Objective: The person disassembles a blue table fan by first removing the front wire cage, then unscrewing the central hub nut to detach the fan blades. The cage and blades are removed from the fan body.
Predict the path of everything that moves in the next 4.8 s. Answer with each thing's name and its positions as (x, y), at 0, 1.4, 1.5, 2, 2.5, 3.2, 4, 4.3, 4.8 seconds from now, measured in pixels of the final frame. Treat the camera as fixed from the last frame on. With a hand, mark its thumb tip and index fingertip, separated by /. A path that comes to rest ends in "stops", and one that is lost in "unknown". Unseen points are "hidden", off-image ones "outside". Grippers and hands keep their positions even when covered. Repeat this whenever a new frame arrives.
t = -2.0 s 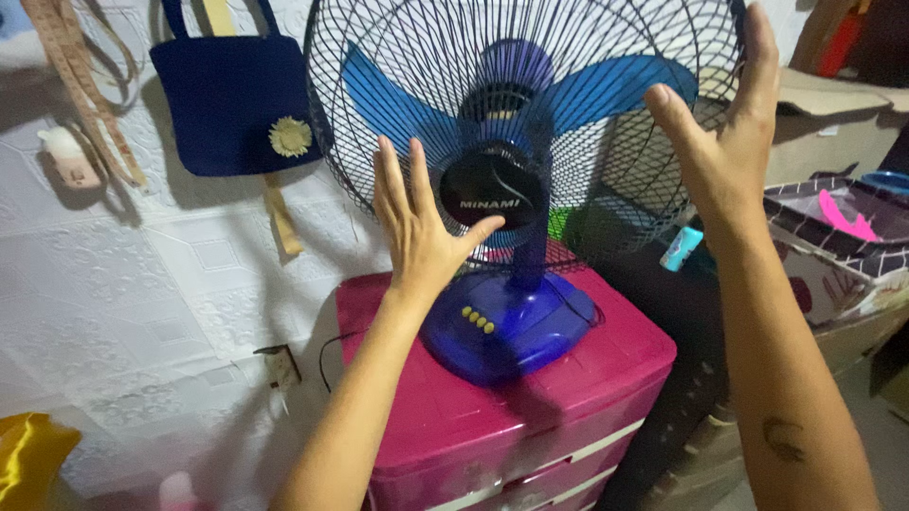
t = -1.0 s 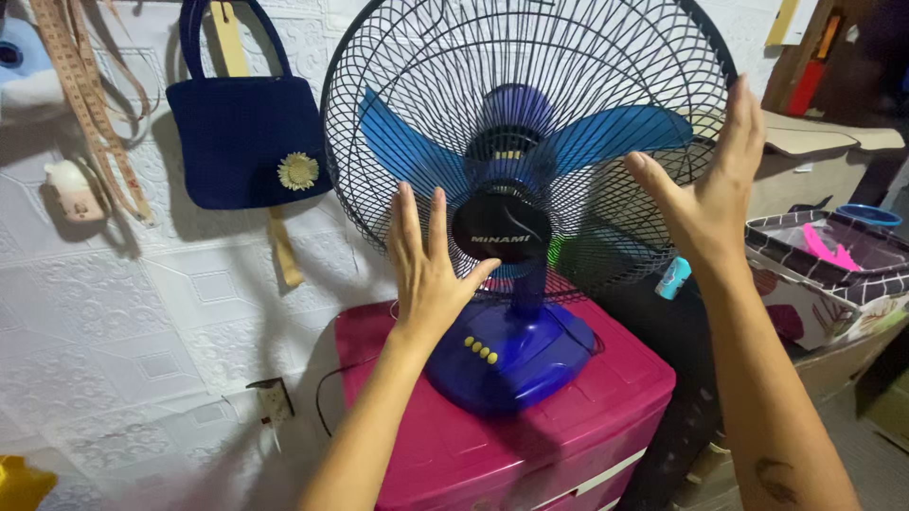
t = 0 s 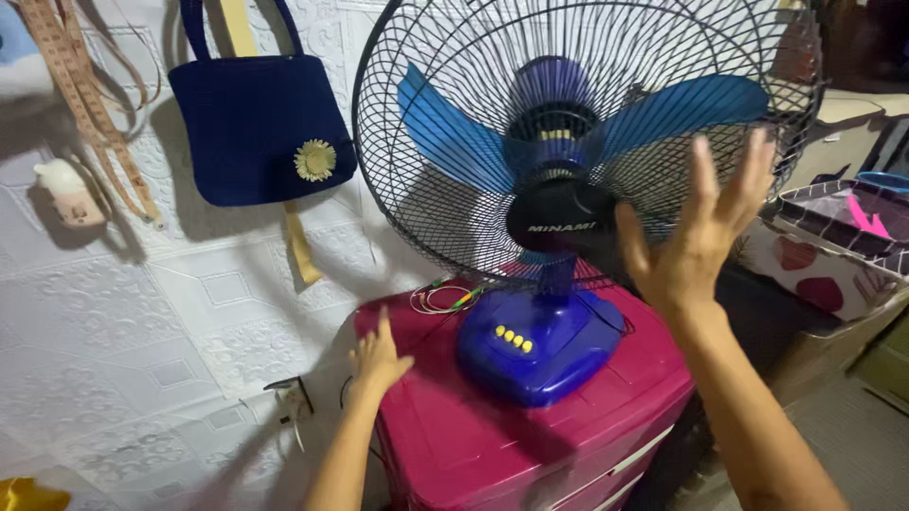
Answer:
black power cord: (344, 390) (394, 386) (388, 379) (398, 355) (451, 346) (430, 355) (509, 305) (375, 389) (394, 352)
left hand: (412, 361)/(380, 306) (381, 292)/(380, 286) (390, 290)/(391, 284) (382, 298)/(418, 319) (423, 345)/(438, 344) (449, 295)/(457, 295) (479, 299)/(482, 292) (484, 289)/(485, 269) (495, 277)/(496, 259)
right hand: (622, 200)/(699, 145) (394, 455)/(397, 452) (380, 460)/(379, 461) (382, 372)/(374, 351) (452, 345)/(446, 345) (560, 311)/(554, 309) (603, 270)/(598, 261) (582, 249)/(583, 250) (579, 234)/(580, 237)

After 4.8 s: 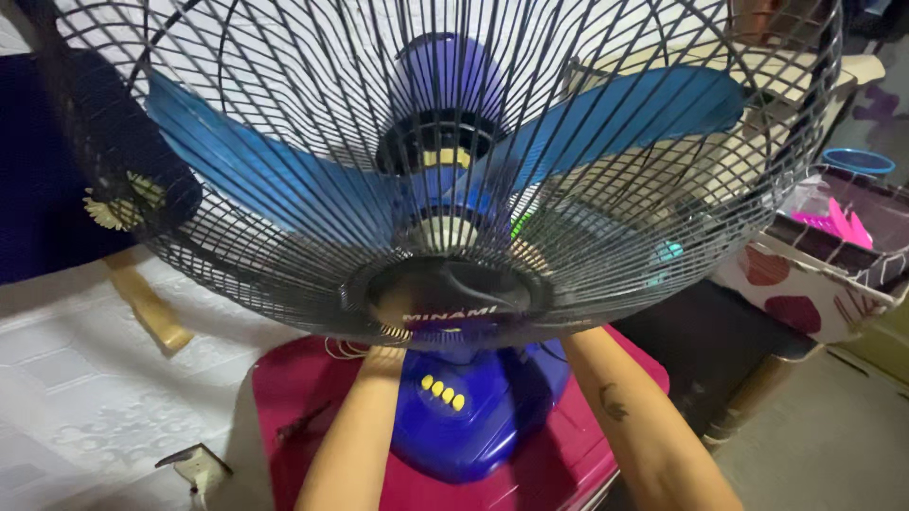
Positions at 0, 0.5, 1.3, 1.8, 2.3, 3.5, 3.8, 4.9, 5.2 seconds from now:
black power cord: (305, 422) (319, 401) (484, 375) (607, 356) (576, 426) (523, 504) outside outside (608, 474)
left hand: (426, 306)/(426, 283) (433, 304)/(432, 282) (430, 320)/(431, 299) (455, 351)/(456, 328) (502, 419)/(506, 374) (488, 435)/(472, 439) (493, 475)/(482, 455) (503, 479)/(512, 453) (502, 475)/(511, 449)
right hand: (520, 249)/(522, 252) (520, 235)/(524, 239) (538, 216)/(541, 225) (641, 254)/(641, 269) (636, 459)/(626, 468) (565, 496)/(575, 459) outside/(502, 495) outside outside/(614, 488)

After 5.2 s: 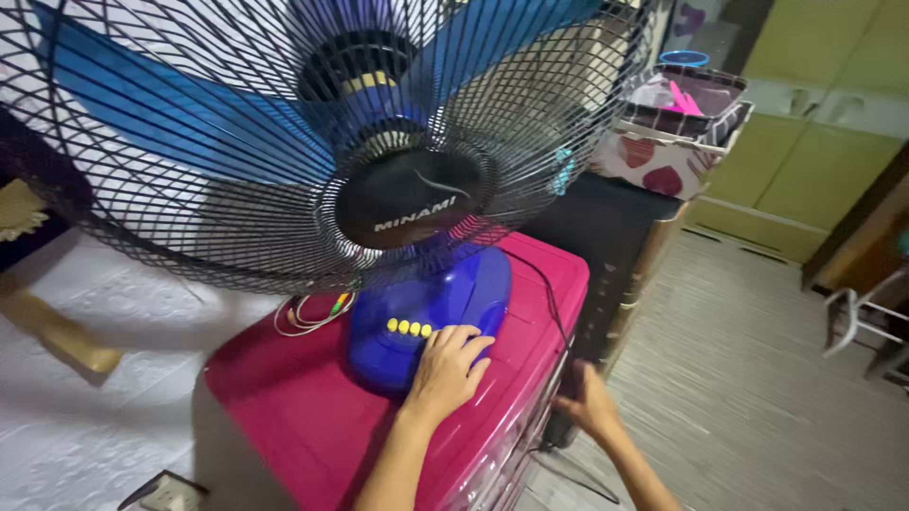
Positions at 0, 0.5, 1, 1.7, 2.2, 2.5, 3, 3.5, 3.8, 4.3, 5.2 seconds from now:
black power cord: (565, 348) (535, 275) (564, 295) stops
left hand: (487, 362)/(489, 340) (468, 331)/(446, 299) (329, 305)/(320, 284) (314, 297)/(327, 285) (328, 297)/(338, 282) (346, 297)/(365, 273) (358, 285)/(390, 266) (358, 284)/(390, 267) (360, 277)/(388, 255) (355, 266)/(381, 232) (351, 269)/(381, 227)
right hand: (551, 398)/(572, 361) (549, 269)/(536, 264) (504, 242)/(478, 249) (516, 224)/(499, 230) (552, 188)/(530, 194) (540, 184)/(535, 196) (542, 193)/(533, 212) (549, 215)/(542, 200) (551, 211)/(544, 195) (548, 209)/(536, 204) (540, 192)/(540, 216)

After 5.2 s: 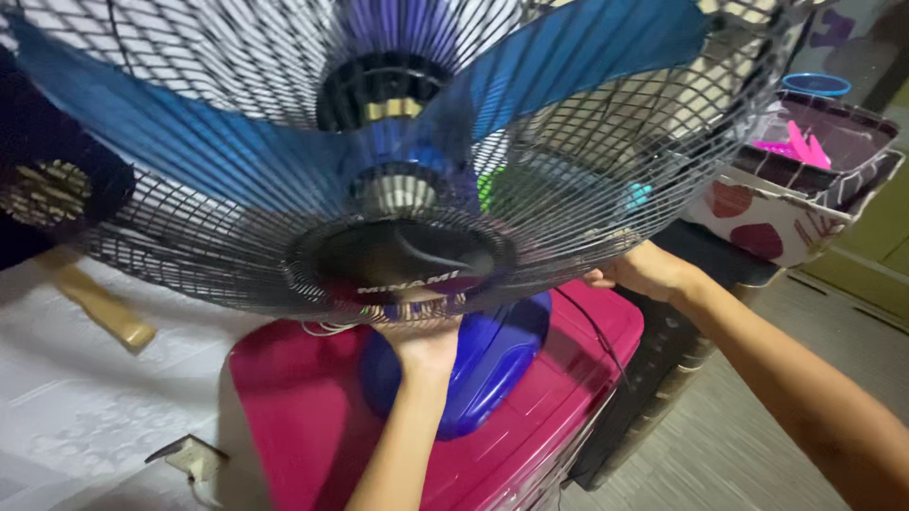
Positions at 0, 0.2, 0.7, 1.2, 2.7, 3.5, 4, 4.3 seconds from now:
black wire front fan cage: (398, 202) (375, 214) (391, 206) (408, 185) (557, 452) outside outside outside
left hand: (361, 294)/(399, 251) (344, 299)/(374, 255) (339, 299)/(363, 256) (333, 329)/(353, 320) (343, 481)/(346, 430) (227, 488)/(267, 449) (242, 502)/(268, 463) (259, 489)/(286, 453)
right hand: (587, 232)/(584, 259) (562, 260)/(560, 277) (659, 248)/(617, 232) (678, 223)/(640, 215) (884, 433)/(812, 394) (814, 427)/(751, 396) (792, 451)/(706, 399) (742, 430)/(682, 387)

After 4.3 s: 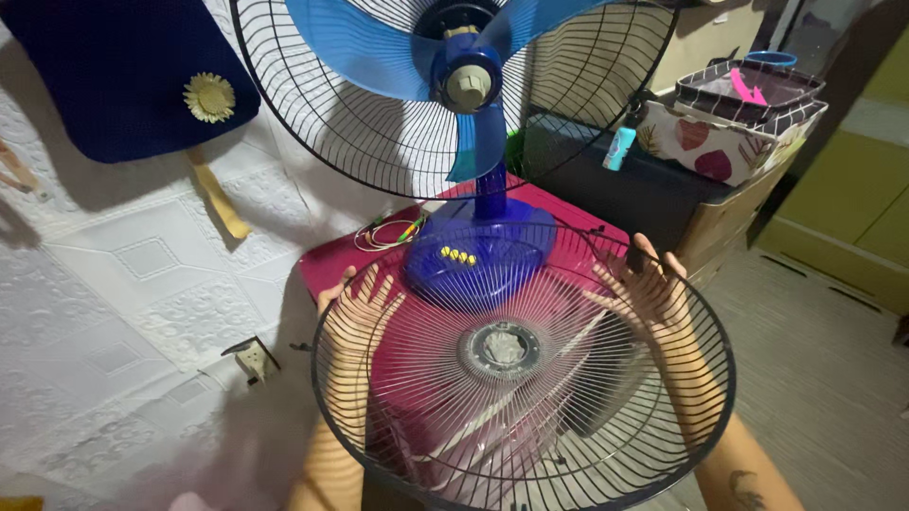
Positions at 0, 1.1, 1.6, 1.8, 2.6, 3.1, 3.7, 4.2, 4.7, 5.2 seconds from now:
black wire front fan cage: (511, 358) (497, 344) (500, 348) (504, 346) (495, 356) (493, 356) (494, 345) (504, 366) (583, 355) (617, 376)
left hand: (341, 290)/(359, 272) (303, 310)/(352, 284) (333, 327)/(352, 300) (338, 325)/(353, 300) (290, 370)/(337, 331) (340, 384)/(337, 337) (351, 392)/(339, 341) (367, 399)/(351, 340) (445, 365)/(438, 308) (474, 334)/(473, 301)
right hand: (670, 256)/(635, 237) (636, 264)/(622, 239) (631, 262)/(623, 238) (633, 259)/(624, 236) (641, 290)/(636, 274) (654, 315)/(649, 298) (654, 322)/(655, 307) (659, 406)/(632, 401) (702, 490)/(689, 437) outside/(743, 494)

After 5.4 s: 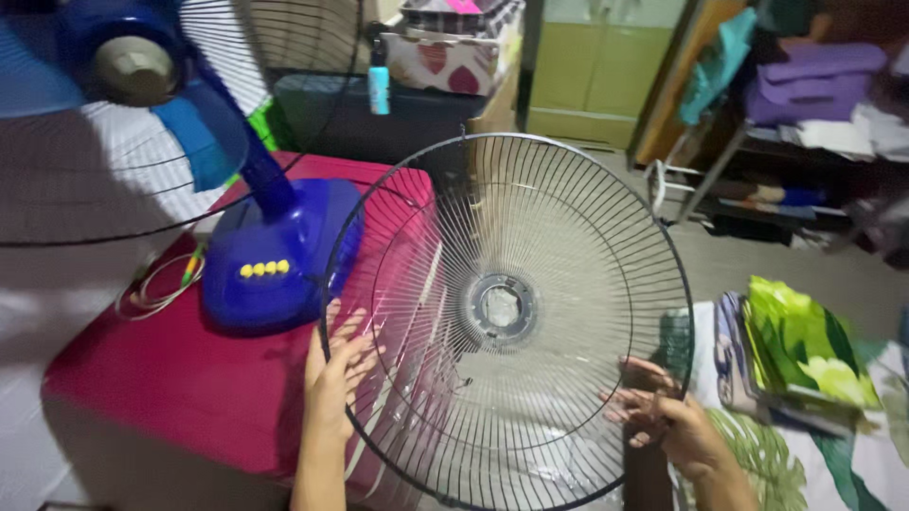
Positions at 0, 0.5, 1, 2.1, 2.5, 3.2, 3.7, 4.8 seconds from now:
black wire front fan cage: (504, 312) (593, 268) (665, 248) (672, 247) (674, 168) outside outside outside
left hand: (357, 339)/(338, 306) (463, 273)/(426, 222) (576, 244)/(552, 198) (564, 279)/(540, 244) (576, 191)/(529, 164) outside outside outside
right hand: (648, 404)/(631, 364) (740, 372)/(712, 338) (786, 324)/(758, 294) (790, 321)/(764, 294) (806, 245)/(779, 221) outside/(666, 7) outside outside

